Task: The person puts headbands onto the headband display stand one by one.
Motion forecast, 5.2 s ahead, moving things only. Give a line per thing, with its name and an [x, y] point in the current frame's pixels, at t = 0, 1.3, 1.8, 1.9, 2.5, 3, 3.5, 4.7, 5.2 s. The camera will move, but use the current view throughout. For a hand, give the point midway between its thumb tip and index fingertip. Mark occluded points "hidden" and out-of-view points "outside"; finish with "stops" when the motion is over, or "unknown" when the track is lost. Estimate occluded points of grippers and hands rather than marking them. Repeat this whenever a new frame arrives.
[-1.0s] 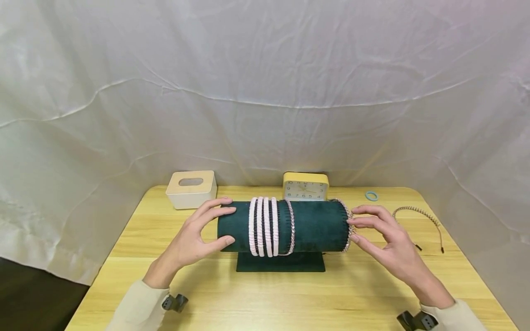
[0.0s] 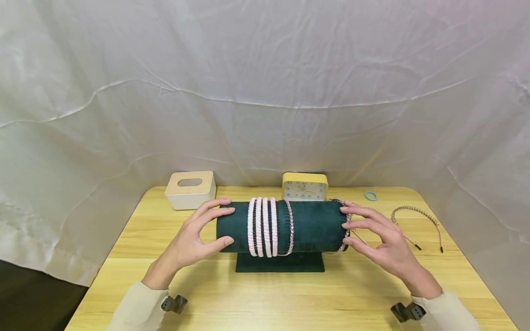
thin braided pink-and-gray headband: [348, 222] [334, 226] [324, 227] [322, 227] [317, 227] [312, 228] [307, 227] [301, 227] [300, 228]
right hand: [345, 234] [330, 234] [319, 233] [316, 232] [316, 231] [312, 231] [306, 231] [300, 231] [300, 231]

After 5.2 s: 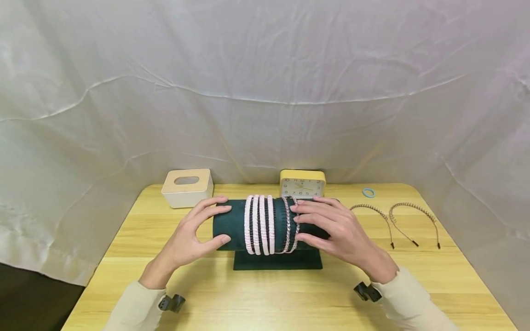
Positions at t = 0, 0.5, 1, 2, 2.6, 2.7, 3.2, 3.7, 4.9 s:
right hand: [297, 229] [308, 224] [346, 211] [385, 196] [385, 198] [384, 199] [378, 208] stops

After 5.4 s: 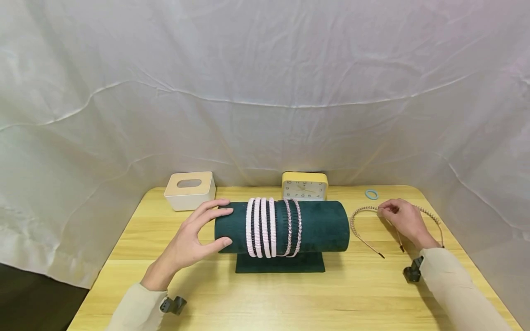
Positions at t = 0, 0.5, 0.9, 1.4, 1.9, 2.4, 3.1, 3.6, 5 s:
thin braided pink-and-gray headband: [370, 208] [368, 204] [366, 203] [366, 204] [367, 201] [367, 201] [367, 195] [367, 192] [366, 187]
right hand: [380, 210] [380, 207] [378, 205] [375, 205] [377, 201] [373, 198] stops

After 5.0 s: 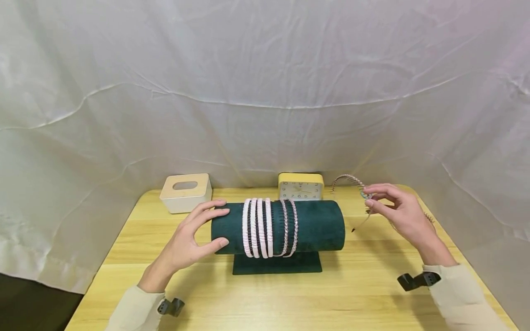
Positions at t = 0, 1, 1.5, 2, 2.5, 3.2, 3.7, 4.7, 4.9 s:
thin braided pink-and-gray headband: [361, 186] [356, 195] [351, 209] [343, 216] [341, 222] [337, 224] [340, 224] [334, 225] [332, 226]
right hand: [367, 197] [359, 210] [354, 224] [345, 232] [341, 233] [341, 229] [337, 226] [332, 227] [330, 227]

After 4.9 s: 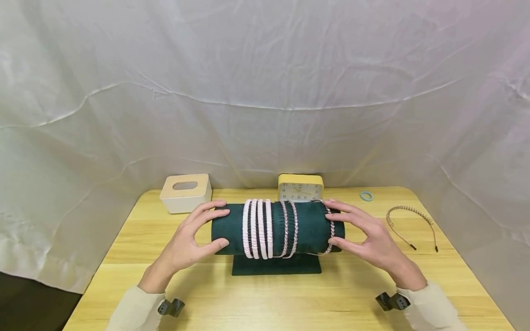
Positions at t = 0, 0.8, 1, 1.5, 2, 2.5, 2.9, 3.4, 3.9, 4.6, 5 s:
thin braided pink-and-gray headband: [332, 227] [331, 228] [330, 228] [323, 228] [315, 228] [307, 228] stops
right hand: [330, 229] [329, 234] [328, 234] [322, 234] [313, 233] [304, 233] [300, 233] [308, 229] [341, 216] [390, 202] [404, 198]

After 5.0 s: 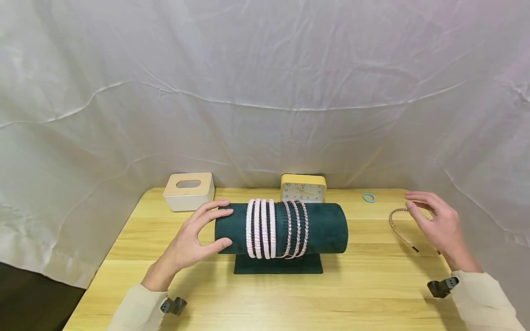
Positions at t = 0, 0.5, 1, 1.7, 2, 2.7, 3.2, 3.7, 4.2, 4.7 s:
right hand: [407, 200] [414, 201] [419, 205] [420, 213] [421, 215] [420, 220] [421, 220] [418, 219] [414, 217] [412, 218]

